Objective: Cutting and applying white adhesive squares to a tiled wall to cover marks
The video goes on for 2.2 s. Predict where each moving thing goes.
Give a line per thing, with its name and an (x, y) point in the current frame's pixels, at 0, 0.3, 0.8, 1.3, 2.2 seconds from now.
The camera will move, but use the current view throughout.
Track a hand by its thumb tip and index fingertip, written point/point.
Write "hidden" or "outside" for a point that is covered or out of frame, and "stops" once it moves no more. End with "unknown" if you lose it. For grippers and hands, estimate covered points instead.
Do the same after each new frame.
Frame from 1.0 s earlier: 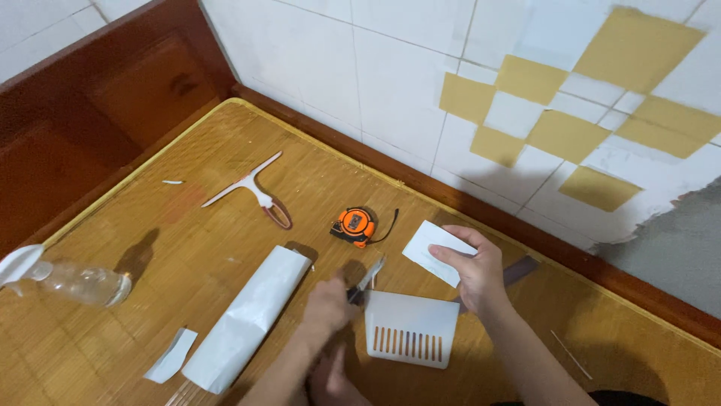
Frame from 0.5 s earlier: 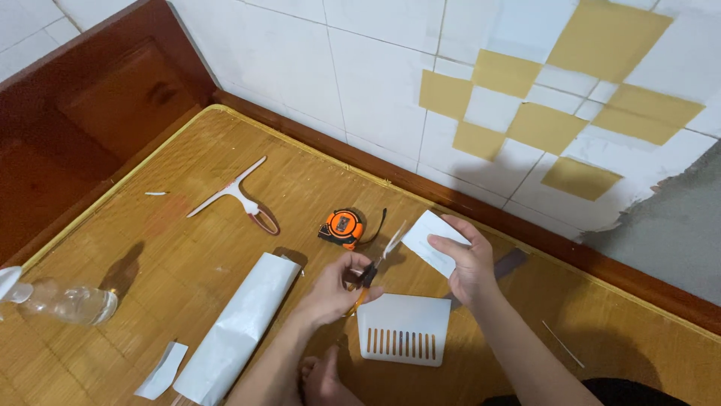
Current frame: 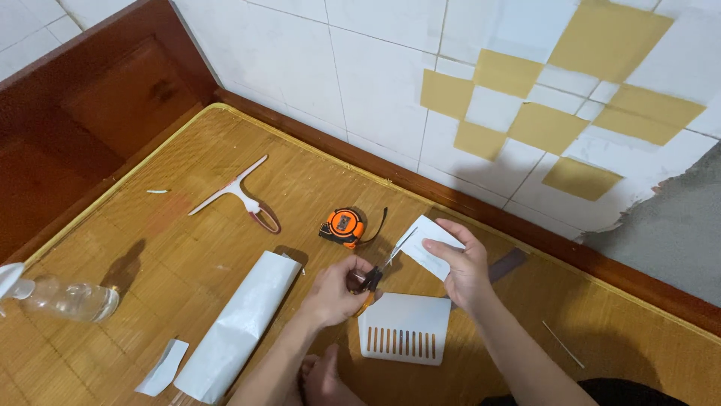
scissors with black and orange handles: (380, 270) (377, 269) (369, 290) (370, 301) (365, 296)
white adhesive sheet square: (430, 246) (425, 250) (409, 268) (405, 277) (386, 276)
left hand: (377, 298)/(373, 277) (375, 299)/(370, 280) (366, 313)/(361, 298) (375, 318)/(368, 310) (366, 313)/(362, 307)
right hand: (423, 246)/(438, 221) (416, 250)/(433, 225) (403, 268)/(418, 250) (393, 279)/(418, 259) (385, 285)/(386, 273)

